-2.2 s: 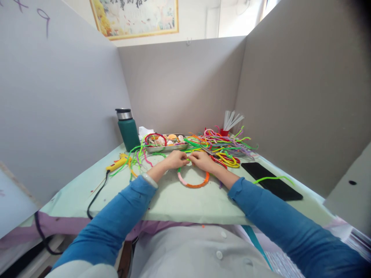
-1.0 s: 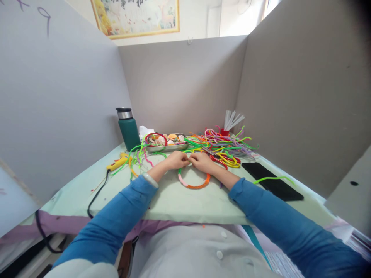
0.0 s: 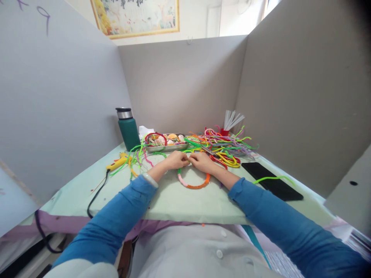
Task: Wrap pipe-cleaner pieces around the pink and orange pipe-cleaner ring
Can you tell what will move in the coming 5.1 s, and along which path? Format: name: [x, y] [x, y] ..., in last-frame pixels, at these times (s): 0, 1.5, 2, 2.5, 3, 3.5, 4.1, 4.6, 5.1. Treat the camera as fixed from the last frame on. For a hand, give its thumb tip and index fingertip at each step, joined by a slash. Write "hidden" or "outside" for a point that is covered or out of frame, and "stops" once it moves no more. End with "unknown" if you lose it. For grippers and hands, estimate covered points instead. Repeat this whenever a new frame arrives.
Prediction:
left hand: [189, 163]/[186, 165] [188, 161]/[187, 163] [189, 162]/[187, 164] [189, 160]/[186, 163] [190, 160]/[186, 163] [188, 161]/[185, 165] [188, 160]/[186, 163] [189, 159]/[186, 161] [193, 156]/[187, 162]

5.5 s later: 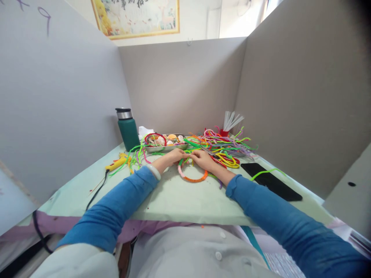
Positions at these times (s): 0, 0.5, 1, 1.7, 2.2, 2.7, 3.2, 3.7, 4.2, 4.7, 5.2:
lime green pipe cleaner: [188, 153] [186, 156] [188, 153] [188, 159] [188, 163] [180, 159] [172, 155] [173, 154] [174, 161] [175, 155] [177, 150]
left hand: [194, 156]/[188, 160] [190, 156]/[187, 162] [191, 154]/[187, 159] [187, 160]/[189, 158] [187, 163]/[188, 158] unknown

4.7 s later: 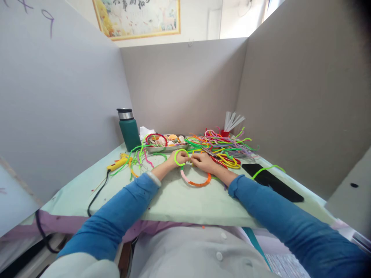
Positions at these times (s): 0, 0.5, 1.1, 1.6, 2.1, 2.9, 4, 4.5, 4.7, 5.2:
lime green pipe cleaner: [176, 155] [178, 151] [178, 153] [179, 152] [179, 148] [181, 147] [178, 144] [172, 148] [182, 152] [190, 158]

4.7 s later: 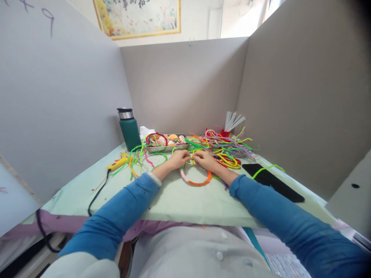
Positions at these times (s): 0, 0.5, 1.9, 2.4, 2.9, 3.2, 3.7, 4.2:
lime green pipe cleaner: [183, 152] [190, 158] [190, 159] [190, 161] [190, 163] [189, 163] [190, 164] [188, 161]

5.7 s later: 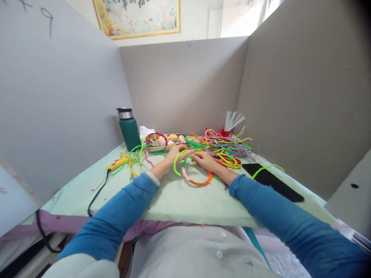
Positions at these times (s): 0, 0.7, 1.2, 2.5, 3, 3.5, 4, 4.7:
lime green pipe cleaner: [177, 158] [180, 164] [181, 157] [179, 158] [182, 155] [180, 157] [184, 156] [182, 152]
left hand: [192, 152]/[190, 153] [192, 157]/[188, 162] [192, 157]/[187, 163] [192, 152]/[187, 158] [190, 158]/[191, 157] stops

